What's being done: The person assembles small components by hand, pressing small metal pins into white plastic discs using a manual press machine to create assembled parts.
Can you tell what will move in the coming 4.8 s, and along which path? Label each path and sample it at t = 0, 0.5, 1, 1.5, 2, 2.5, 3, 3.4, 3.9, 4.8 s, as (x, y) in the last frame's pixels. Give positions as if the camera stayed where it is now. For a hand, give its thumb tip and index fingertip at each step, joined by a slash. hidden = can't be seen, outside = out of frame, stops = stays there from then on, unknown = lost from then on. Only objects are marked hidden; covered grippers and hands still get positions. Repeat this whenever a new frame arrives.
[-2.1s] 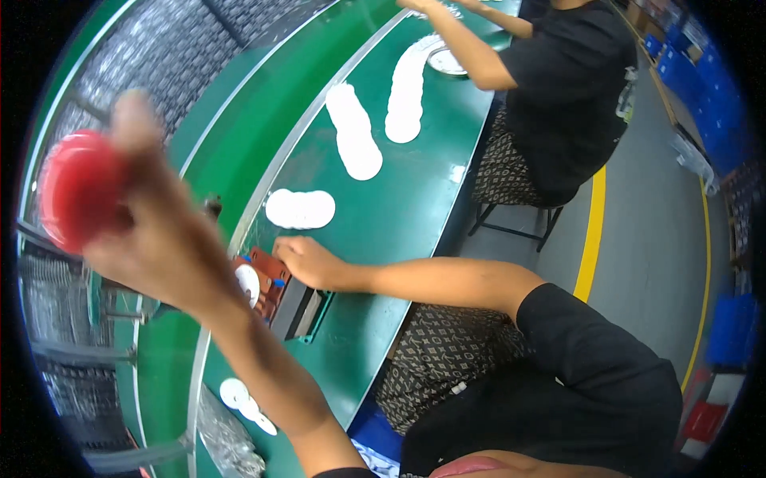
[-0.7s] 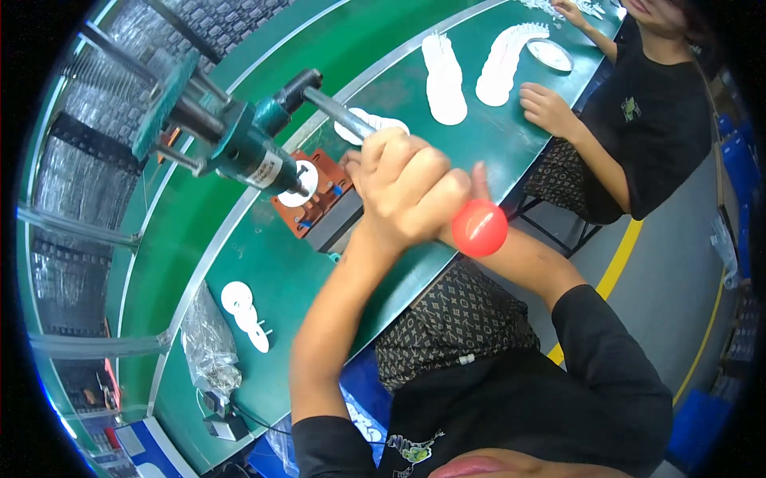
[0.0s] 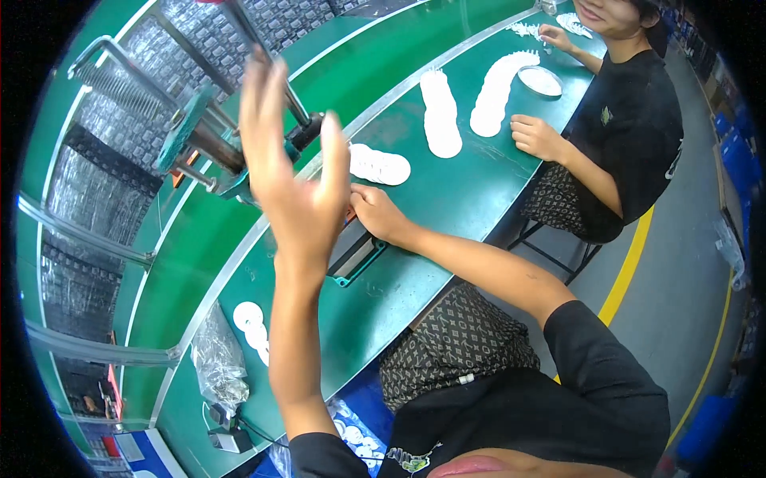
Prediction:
metal press lever with red knob: (266, 62) (309, 101) stops
white plastic disc: (305, 212) (305, 212) (303, 214) (316, 271) (365, 273) (409, 169) stops
white plastic disc: (248, 315) (248, 315) (248, 315) (248, 315) (248, 315) (248, 315) (248, 315) (248, 315) (247, 294) (329, 281)
left hand: (328, 118)/(275, 66) (326, 233)/(303, 214) (316, 236)/(293, 220) (290, 274)/(313, 281) (344, 278)/(363, 280) (362, 275)/(384, 269) (371, 275)/(387, 280) (244, 306)/(220, 299) (238, 296)/(231, 298) (319, 284)/(321, 289)
right hand: (348, 194)/(344, 203) (345, 193)/(344, 204) (343, 192)/(343, 202) (355, 182)/(350, 189) (370, 303)/(375, 243) (408, 189)/(421, 153) (405, 186)/(425, 152) (437, 162)/(430, 152) (424, 190)/(434, 180) (399, 263)/(382, 255)

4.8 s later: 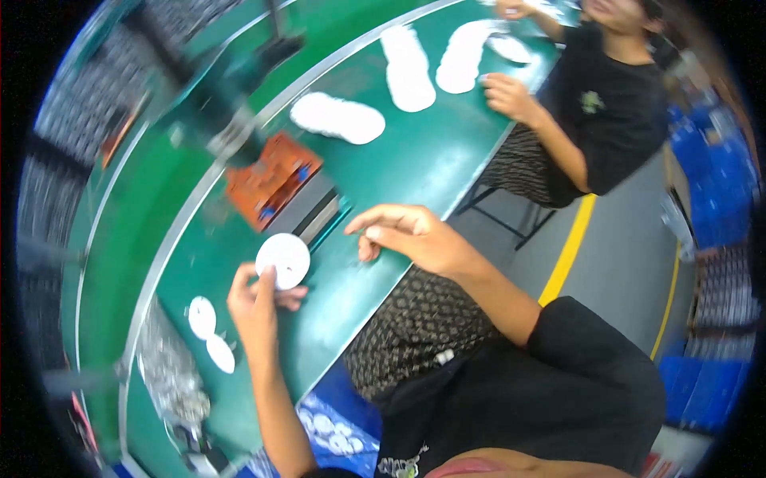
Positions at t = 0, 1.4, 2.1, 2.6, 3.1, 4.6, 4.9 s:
white plastic disc: (283, 261) (286, 267) (281, 271) (302, 267) (312, 260) (281, 163) (281, 163)
left hand: (268, 266)/(271, 272) (283, 264)/(290, 266) (277, 269)/(284, 270) (302, 274)/(298, 264) (320, 292)/(278, 252) (239, 208)/(237, 189) unknown
right hand: (369, 233)/(346, 224) (320, 272)/(316, 261) (321, 269)/(314, 247) (325, 248)/(313, 231) (325, 246)/(312, 238) (316, 226)/(313, 221) (313, 237)/(310, 218)

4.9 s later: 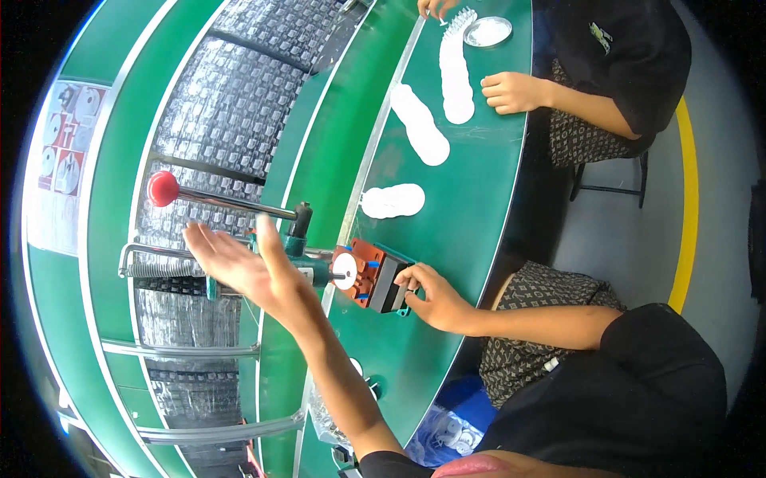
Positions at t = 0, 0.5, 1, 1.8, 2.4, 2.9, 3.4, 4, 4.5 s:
metal press lever with red knob: (223, 201) (222, 207) (352, 251) (283, 213) stops
white plastic disc: (343, 271) (343, 271) (343, 271) (345, 266) (353, 280) (395, 324) (427, 195) stops
left hand: (254, 224)/(193, 224) (152, 160)/(183, 199) (397, 230)/(395, 248) (368, 284)/(339, 275) (369, 288)/(343, 277) (367, 328)/(395, 329) (408, 312)/(426, 303) (418, 312)/(433, 309) (418, 311)/(433, 310)

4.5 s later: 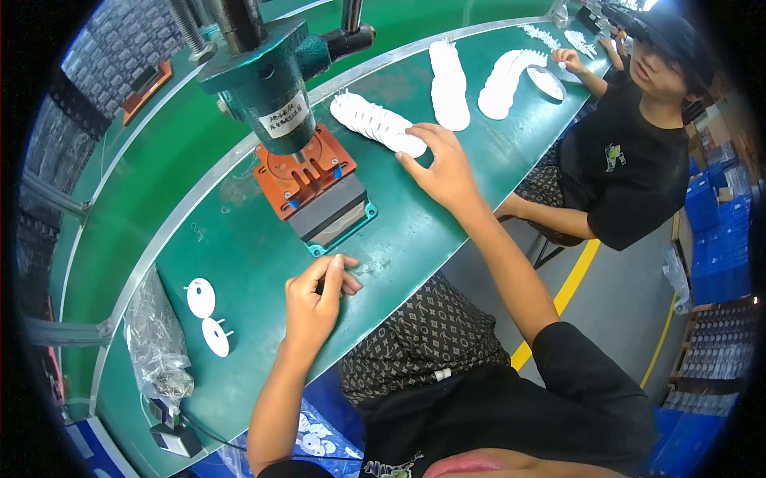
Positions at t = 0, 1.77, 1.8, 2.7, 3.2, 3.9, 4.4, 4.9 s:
clear plastic bag of metal pins: (157, 341) (154, 332) (154, 332) (149, 330) (149, 332) (149, 331) (124, 320) (132, 322)
left hand: (341, 260)/(353, 267) (164, 361)/(160, 362) (164, 362)/(161, 363) (130, 344)/(134, 335) (136, 353)/(129, 343) (180, 373)/(172, 386) (100, 341)/(99, 344) (115, 349)/(113, 345)
right hand: (404, 158)/(414, 129) (417, 145)/(417, 137) stops

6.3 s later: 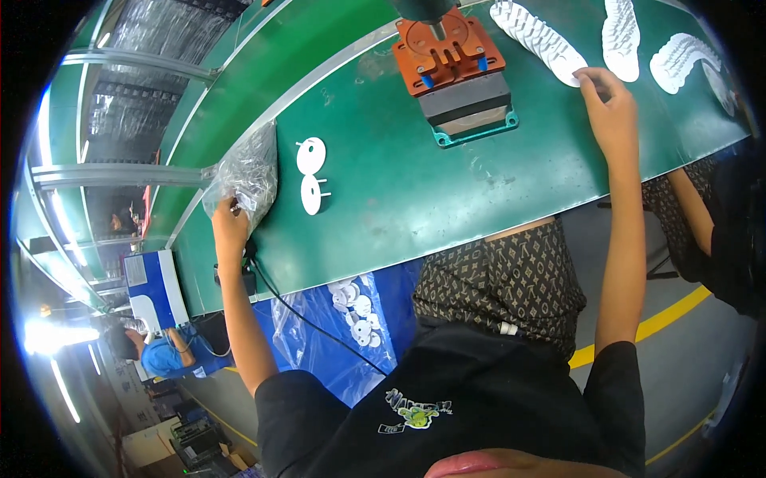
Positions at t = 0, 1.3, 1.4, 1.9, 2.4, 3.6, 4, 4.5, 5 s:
white plastic disc: (310, 194) (310, 194) (310, 194) (310, 194) (310, 194) (310, 194) (310, 194) (310, 194) (326, 198)
left hand: (239, 211)/(233, 196) (220, 206)/(222, 202) (220, 209)/(221, 203) (217, 209)/(221, 210) (216, 211)/(218, 211) (414, 168)/(423, 171) (420, 170)/(427, 183) (454, 187)/(463, 212) (338, 203)/(324, 184)
right hand: (582, 78)/(578, 74) (582, 79)/(578, 74) (580, 79)/(577, 74) (584, 80)/(581, 76) (582, 77)/(579, 74) (467, 167)/(467, 146) (476, 160)/(464, 156) (460, 168)/(452, 171) (467, 168)/(450, 152)

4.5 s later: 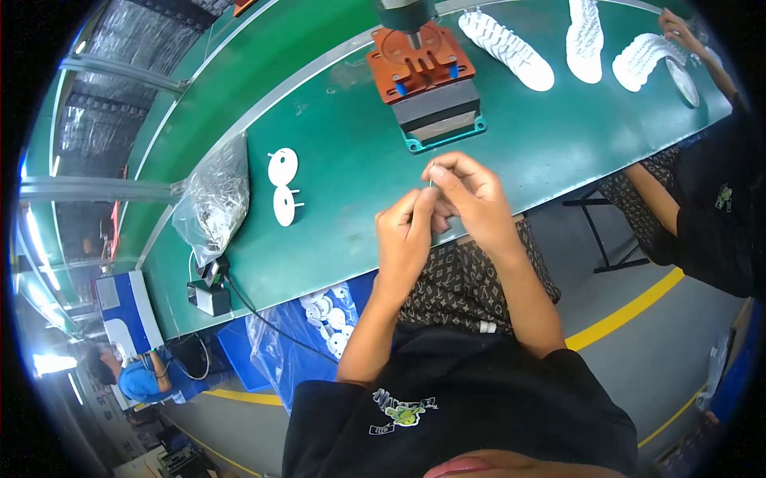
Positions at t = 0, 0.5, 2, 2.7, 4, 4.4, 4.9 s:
white plastic disc: (284, 206) (300, 207) (396, 197) (397, 193) (400, 200) (406, 196) (405, 196)
left hand: (428, 189)/(438, 214) (313, 212)/(299, 193) (399, 219)/(390, 195) (400, 218)/(389, 195) (410, 215)/(395, 194) (416, 216)/(398, 191) (414, 218)/(403, 195)
right hand: (434, 170)/(426, 174) (441, 170)/(424, 156) (394, 213)/(395, 203) (396, 214)/(388, 196) (388, 198)/(402, 192) (401, 204)/(405, 198) (450, 151)/(438, 156)

